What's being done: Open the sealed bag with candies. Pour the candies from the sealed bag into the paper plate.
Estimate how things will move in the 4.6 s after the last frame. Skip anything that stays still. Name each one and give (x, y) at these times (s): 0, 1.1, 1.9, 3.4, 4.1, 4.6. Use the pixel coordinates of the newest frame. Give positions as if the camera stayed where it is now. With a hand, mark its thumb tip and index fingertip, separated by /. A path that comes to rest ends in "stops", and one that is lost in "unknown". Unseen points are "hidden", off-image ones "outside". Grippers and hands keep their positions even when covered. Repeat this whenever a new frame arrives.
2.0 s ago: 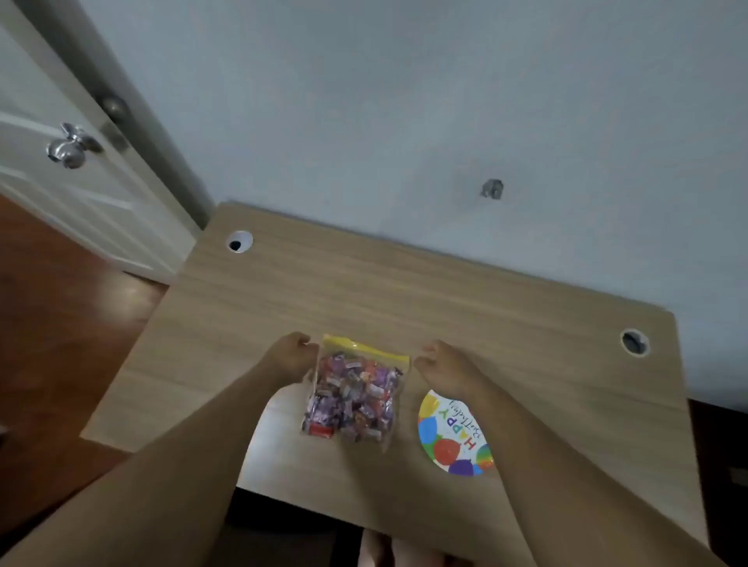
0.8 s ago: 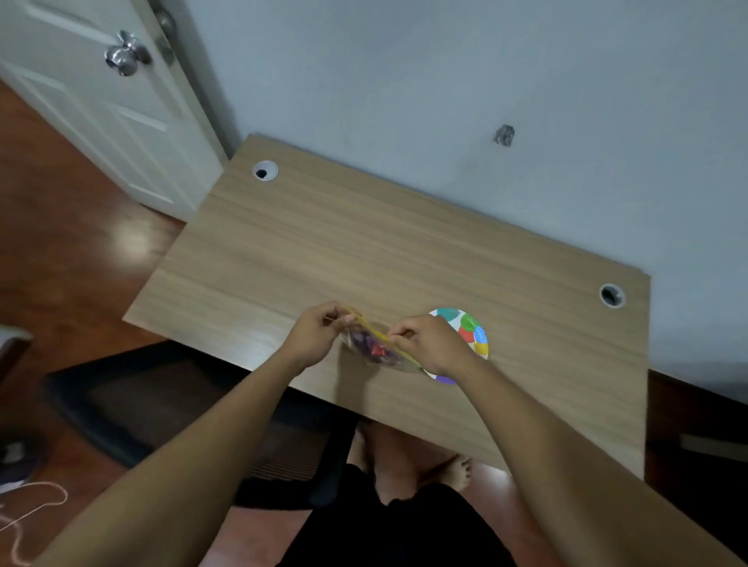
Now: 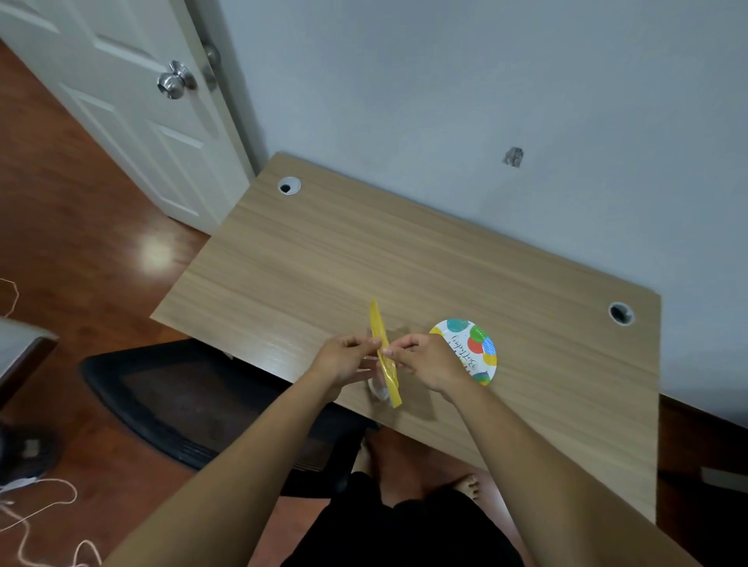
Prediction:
clear zip bag of candies with yellow seal: (382, 365) (386, 343) (391, 339) (469, 356) (465, 394) (461, 400)
left hand: (381, 341)/(379, 348) (372, 323)/(381, 336) (340, 322)/(345, 335) (468, 367)/(464, 344) (479, 373)/(475, 361) (475, 377)/(475, 378)
right hand: (383, 352)/(389, 354) (399, 327)/(399, 331) (442, 315)/(442, 318) (526, 324)/(473, 335) (478, 368)/(461, 372) (477, 381)/(472, 392)

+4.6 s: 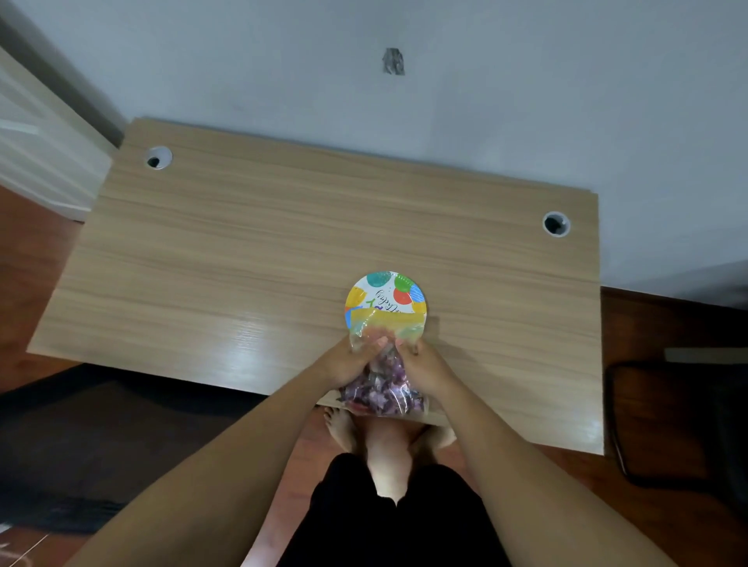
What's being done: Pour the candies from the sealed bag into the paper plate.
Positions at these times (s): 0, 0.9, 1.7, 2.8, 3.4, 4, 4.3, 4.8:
left hand: (390, 338)/(395, 336) (385, 330)/(385, 332) (386, 342)/(381, 347) (381, 359)/(379, 355) (373, 352)/(373, 363) (376, 348)/(370, 364) (362, 316)/(375, 329) (360, 323)/(359, 346)

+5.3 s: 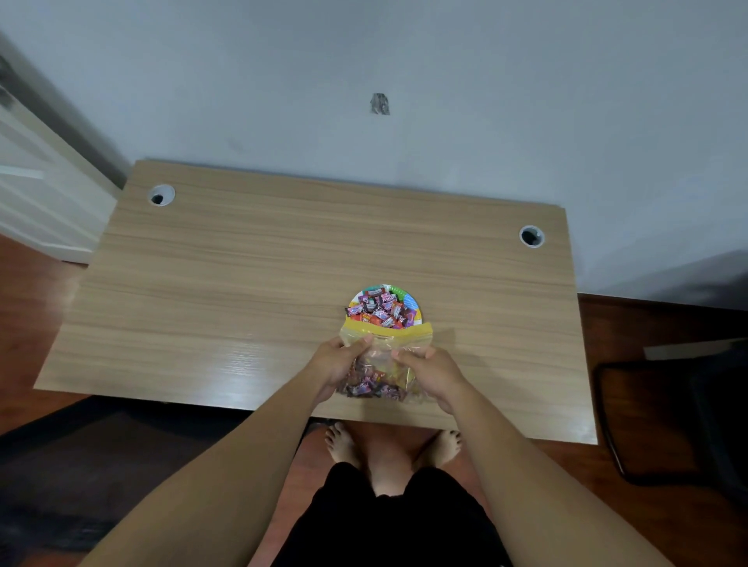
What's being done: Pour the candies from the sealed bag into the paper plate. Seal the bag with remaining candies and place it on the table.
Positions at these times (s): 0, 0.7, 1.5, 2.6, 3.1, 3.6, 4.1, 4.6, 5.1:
clear zip bag of candies with yellow seal: (383, 361) (372, 324) (308, 291) (262, 280) (239, 264) (230, 269) (235, 277) (240, 287) (241, 291)
left hand: (374, 337)/(371, 346) (336, 304)/(340, 310) (283, 275)/(286, 276) (197, 240)/(194, 252) (145, 229)/(146, 245) (120, 242)/(126, 257) (131, 249)/(131, 263) (144, 261)/(148, 274) (146, 275)/(146, 288)
right hand: (395, 354)/(397, 357) (391, 322)/(391, 343) (293, 295)/(304, 269) (199, 254)/(231, 258) (205, 255)/(232, 256) (220, 269)/(245, 268) (225, 276)/(269, 279) (238, 283)/(266, 283) (261, 282)/(272, 278)

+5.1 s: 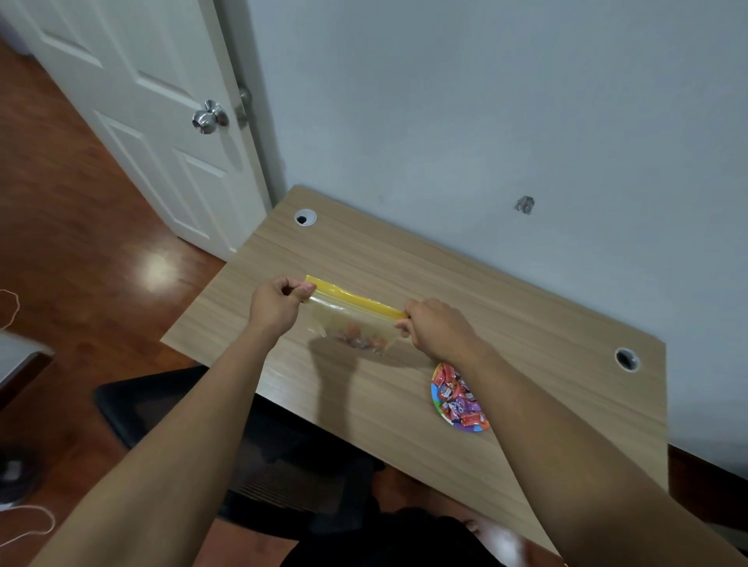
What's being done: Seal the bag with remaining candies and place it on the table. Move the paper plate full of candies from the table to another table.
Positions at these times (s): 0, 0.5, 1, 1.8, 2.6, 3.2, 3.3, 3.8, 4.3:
clear zip bag of candies with yellow seal: (354, 319) (349, 336) (350, 332) (360, 314) stops
colorful birthday paper plate: (463, 399) (463, 399) (463, 399) (463, 399) (465, 393) (469, 393) (472, 391) (516, 390) (594, 450)
left hand: (312, 285)/(308, 295) (306, 305)/(300, 314) (311, 310)/(306, 302) (409, 346)/(410, 344) (449, 364)/(446, 364) (441, 371)/(446, 375) (443, 369)/(449, 373) (485, 358)/(490, 364) (566, 409)/(565, 415)
right hand: (401, 322)/(408, 322) (387, 334)/(401, 333) (405, 344)/(400, 342) (520, 392)/(517, 393) (503, 409)/(497, 415) (507, 408)/(507, 409) (511, 407)/(509, 409) (562, 412)/(555, 420) (659, 498)/(649, 497)

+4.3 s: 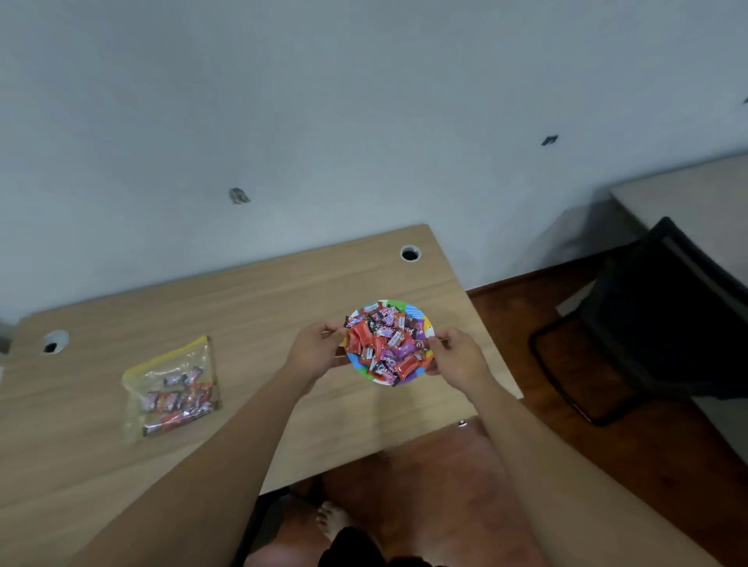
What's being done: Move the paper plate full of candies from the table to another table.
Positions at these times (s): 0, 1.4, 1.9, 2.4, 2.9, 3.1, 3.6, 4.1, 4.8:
colorful birthday paper plate: (389, 343) outside outside outside outside outside outside outside outside
left hand: (344, 333)/(348, 337) outside outside outside outside outside outside outside outside
right hand: (433, 340)/(429, 345) outside outside outside outside outside outside outside outside

